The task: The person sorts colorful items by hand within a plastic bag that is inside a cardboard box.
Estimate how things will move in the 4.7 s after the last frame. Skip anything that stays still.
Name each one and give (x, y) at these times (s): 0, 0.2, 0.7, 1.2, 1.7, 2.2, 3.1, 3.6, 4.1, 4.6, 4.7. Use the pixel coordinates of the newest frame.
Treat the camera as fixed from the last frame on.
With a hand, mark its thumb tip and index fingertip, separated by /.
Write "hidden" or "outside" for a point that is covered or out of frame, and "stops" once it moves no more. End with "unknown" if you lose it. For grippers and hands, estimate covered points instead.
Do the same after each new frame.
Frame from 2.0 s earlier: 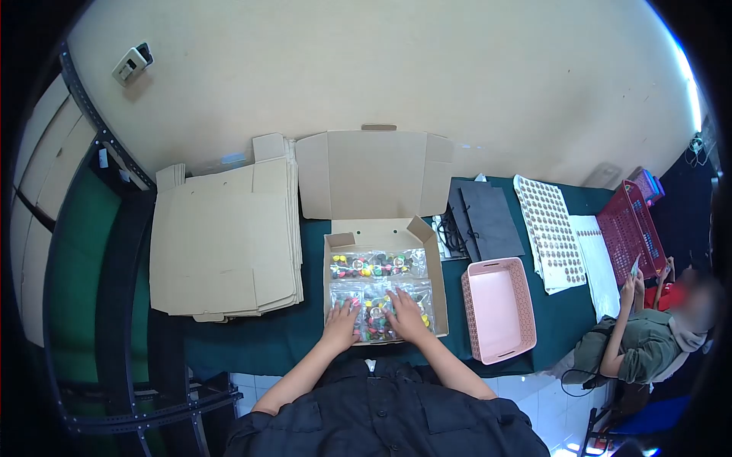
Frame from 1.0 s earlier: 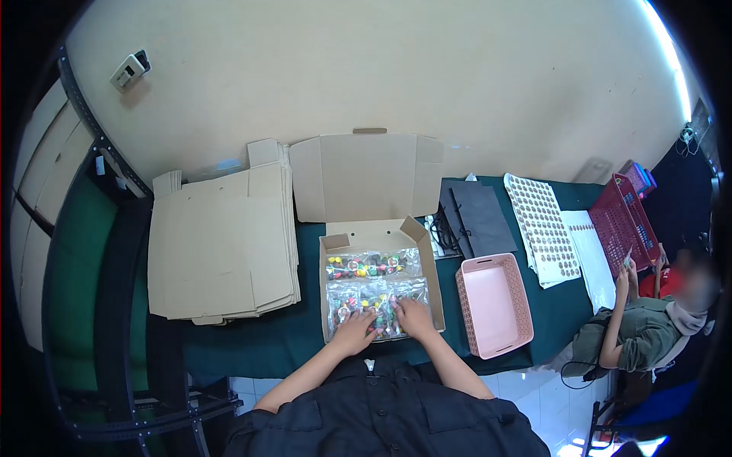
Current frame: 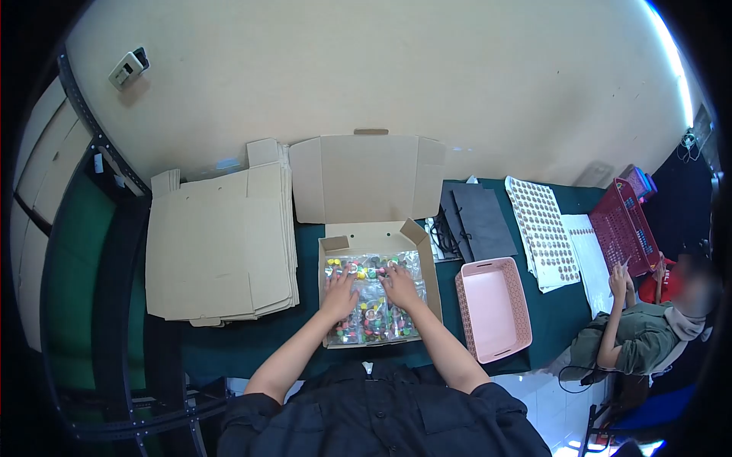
clear bag of mostly green and yellow candies: hidden hidden hidden hidden hidden hidden hidden (479, 319) (477, 311) (481, 280) (448, 282)
left hand: (358, 292)/(354, 274) (354, 281)/(348, 267) (355, 296)/(349, 277) (361, 331)/(353, 309) (361, 333)/(354, 314) (360, 332)/(355, 312) (361, 334)/(356, 307) (361, 334)/(356, 308) (362, 329)/(353, 309) (369, 320)/(364, 301) (378, 313)/(375, 295)
right hand: (382, 281)/(386, 269) (376, 283)/(381, 269) (379, 285)/(383, 271) (402, 306)/(407, 289) (397, 312)/(403, 295) (394, 318)/(402, 292) (392, 327)/(397, 296) (394, 329)/(397, 297) (481, 310)/(491, 299) (481, 285)/(483, 281) (445, 288)/(445, 282)

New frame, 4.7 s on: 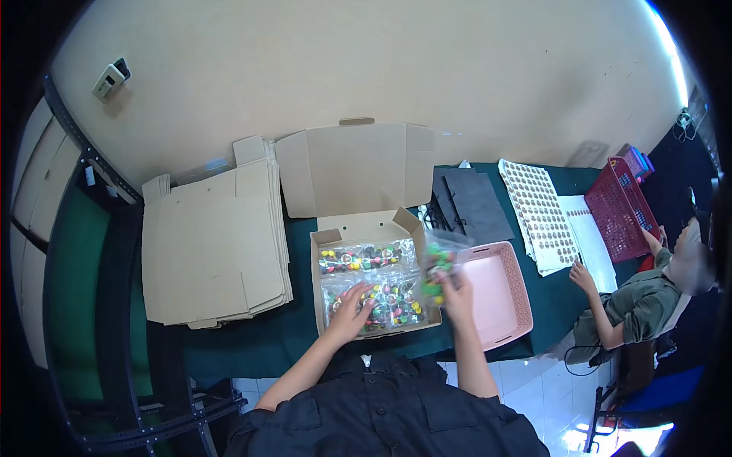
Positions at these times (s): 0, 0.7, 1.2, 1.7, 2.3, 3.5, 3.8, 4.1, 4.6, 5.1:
clear bag of mostly green and yellow candies: (441, 270) (370, 299) (368, 305) (372, 308) (375, 313) (372, 315) (369, 312) (367, 312) (378, 314) (364, 326)
left hand: (372, 305)/(369, 287) (364, 299)/(367, 287) (357, 300)/(364, 297) (361, 303)/(362, 293) (378, 319)/(368, 298) (379, 321)/(370, 299) (359, 304)/(365, 298) (354, 305)/(359, 299) (382, 327)/(375, 304) (354, 305)/(362, 301)
right hand: (440, 276)/(440, 269) (379, 295)/(373, 293) (378, 298)/(368, 299) (378, 303)/(371, 302) (380, 297)/(373, 301) (377, 304)/(369, 302) (374, 305)/(367, 301) (376, 303)/(367, 302) (393, 290)/(390, 288) (386, 307)/(376, 303)

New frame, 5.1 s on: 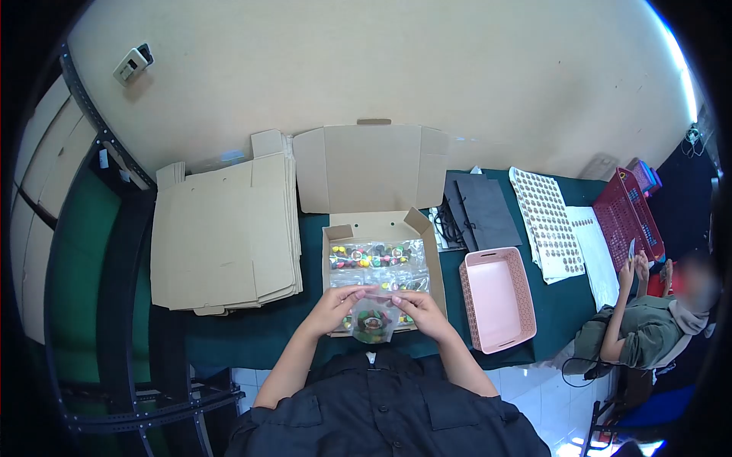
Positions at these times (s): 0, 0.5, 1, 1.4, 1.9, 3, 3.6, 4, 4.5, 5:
clear bag of mostly green and yellow candies: (373, 319) (376, 297) (377, 316) (379, 299) (381, 327) (383, 311) (376, 327) (389, 306) (381, 310) (365, 304)
left hand: (364, 298)/(372, 295) (379, 306)/(379, 289) (356, 301)/(369, 296) (379, 307)/(374, 282) (364, 298)/(375, 297) (385, 310)/(381, 296) (375, 305)/(374, 296) (362, 293)/(367, 283) (373, 303)/(376, 297) (329, 281)/(348, 278)
right hand: (395, 301)/(386, 298) (383, 300)/(389, 279) (394, 294)/(385, 301) (395, 292)/(387, 283) (390, 290)/(383, 290) (388, 303)/(380, 296) (387, 305)/(380, 304) (404, 293)/(390, 291) (387, 294)/(390, 281) (398, 299)/(387, 307)

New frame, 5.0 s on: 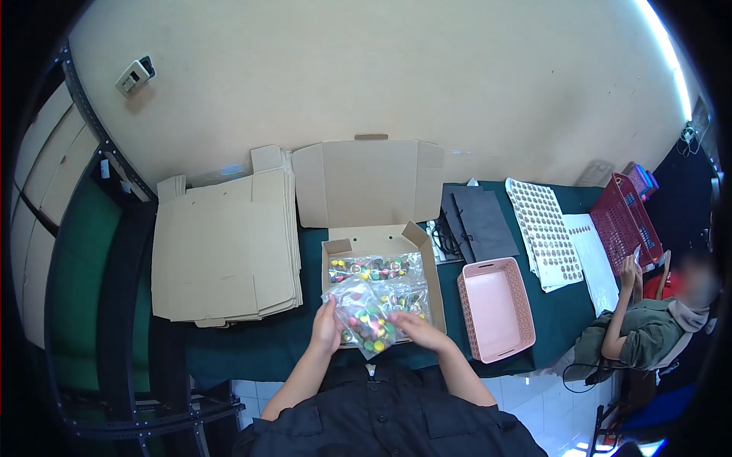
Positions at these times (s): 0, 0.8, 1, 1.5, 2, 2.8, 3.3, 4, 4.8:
clear bag of mostly green and yellow candies: (365, 316) (365, 324) (367, 319) (368, 307) (372, 322) (376, 324) (376, 325) (374, 321) (374, 335)
left hand: (329, 294)/(348, 292) (360, 314)/(367, 314) (360, 316)/(365, 313) (363, 314)/(363, 304) (365, 315)/(367, 308) (371, 319)/(366, 311) (383, 333)/(369, 309) (362, 319)/(359, 305) (366, 315)/(370, 311)
right hand: (397, 311)/(386, 319) (381, 321)/(385, 334) (383, 323)/(389, 331) (390, 308)/(392, 295) (382, 312)/(373, 309) (384, 312)/(373, 312) (378, 320)/(373, 313) (386, 314)/(375, 311) (384, 317)/(376, 317)

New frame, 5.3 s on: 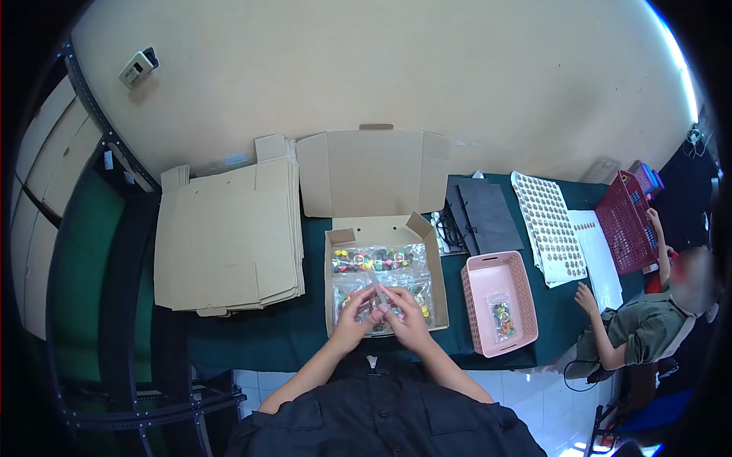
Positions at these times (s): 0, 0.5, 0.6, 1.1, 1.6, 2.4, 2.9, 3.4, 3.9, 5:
clear bag of mostly green and yellow candies: (379, 303) (381, 319) (382, 323) (405, 291) (413, 298) (416, 306) stops
clear bag of orange, green and yellow candies: (502, 318) (502, 318) (502, 318) (502, 318) (502, 318) (500, 305) (479, 281) (451, 298) (484, 324) (455, 308)
left hand: (377, 311)/(372, 290) (367, 306)/(380, 306) (360, 301)/(376, 301) (346, 293)/(333, 281) (371, 322)/(374, 303) (389, 326)/(395, 310) (401, 301)/(406, 293) (434, 296)/(432, 292) (461, 313)/(459, 311) (436, 303)/(436, 296)
right hand: (383, 310)/(383, 288) (397, 299)/(389, 300) (406, 294)/(391, 297) (405, 301)/(403, 291) (408, 313)/(410, 299) (496, 314)/(513, 301) (479, 278)/(486, 270) (441, 301)/(440, 291) (473, 316)/(468, 308) (444, 306)/(455, 291)

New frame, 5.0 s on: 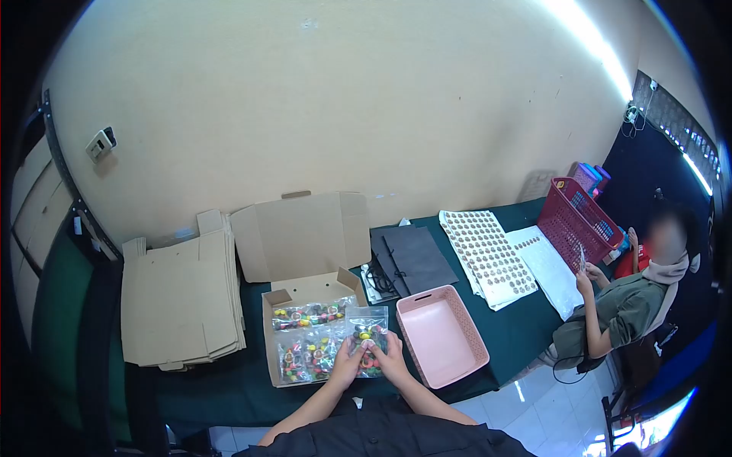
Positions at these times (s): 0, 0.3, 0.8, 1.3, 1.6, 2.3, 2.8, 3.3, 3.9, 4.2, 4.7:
clear bag of orange, green and yellow candies: (367, 342) (338, 355) (293, 371) (288, 356) (288, 354) (282, 356) (288, 357) (291, 361) (292, 359) (289, 359) (295, 361)
left hand: (360, 342)/(362, 338) (332, 351)/(338, 349) (285, 365)/(289, 356) (279, 346)/(285, 340) (284, 346)/(288, 341) (275, 349)/(280, 344) (278, 349)/(287, 349) (297, 366)/(290, 349) (292, 358)/(288, 347) (281, 350)/(286, 346) (298, 365)/(292, 346)
right hand: (371, 345)/(381, 330) (345, 350)/(347, 339) (301, 366)/(303, 356) (300, 350)/(302, 343) (295, 344)/(302, 335) (292, 353)/(290, 351) (297, 352)/(291, 356) (293, 355)/(292, 357) (298, 350)/(296, 347) (297, 350)/(295, 348) (309, 340)/(306, 340)

